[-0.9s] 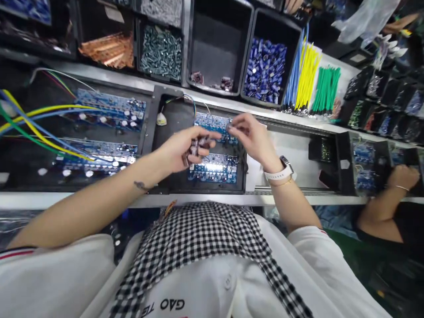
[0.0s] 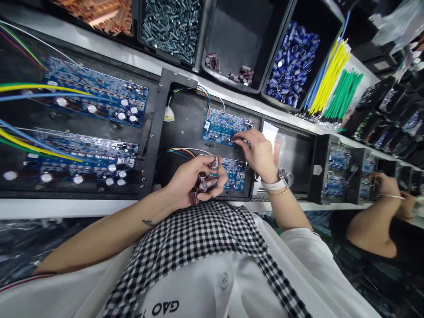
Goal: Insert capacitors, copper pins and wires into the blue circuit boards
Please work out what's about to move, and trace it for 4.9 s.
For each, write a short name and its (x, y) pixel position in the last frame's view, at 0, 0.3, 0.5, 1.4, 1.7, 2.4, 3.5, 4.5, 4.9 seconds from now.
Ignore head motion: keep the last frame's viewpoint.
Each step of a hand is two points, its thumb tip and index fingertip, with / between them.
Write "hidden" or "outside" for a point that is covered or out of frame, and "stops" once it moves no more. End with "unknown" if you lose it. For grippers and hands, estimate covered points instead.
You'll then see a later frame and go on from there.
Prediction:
bunch of brown capacitors: (206, 180) (200, 182) (202, 179) (191, 186) (190, 186) (186, 186) (190, 188) (204, 220) (200, 221)
brown capacitor: (215, 163) (215, 163) (220, 161) (221, 137) (222, 138) (219, 139) hidden (220, 141) (220, 141)
brown capacitor: hidden hidden hidden (211, 159) (212, 160) (209, 158) hidden (208, 138) (208, 138)
left hand: (217, 158)/(222, 168) (218, 158)/(215, 165) (215, 162)/(216, 158) (206, 158)/(218, 162) (206, 158)/(215, 160) (203, 159)/(210, 151) (197, 164)/(197, 188) (214, 203)/(221, 210) (212, 196)/(213, 219)
right hand: (238, 141)/(233, 138) (238, 144)/(231, 140) (238, 145)/(229, 139) (224, 139)/(218, 139) (224, 139)/(216, 139) (218, 147)/(210, 140) (203, 166)/(197, 152) (229, 190)/(227, 186) (228, 192)/(226, 188)

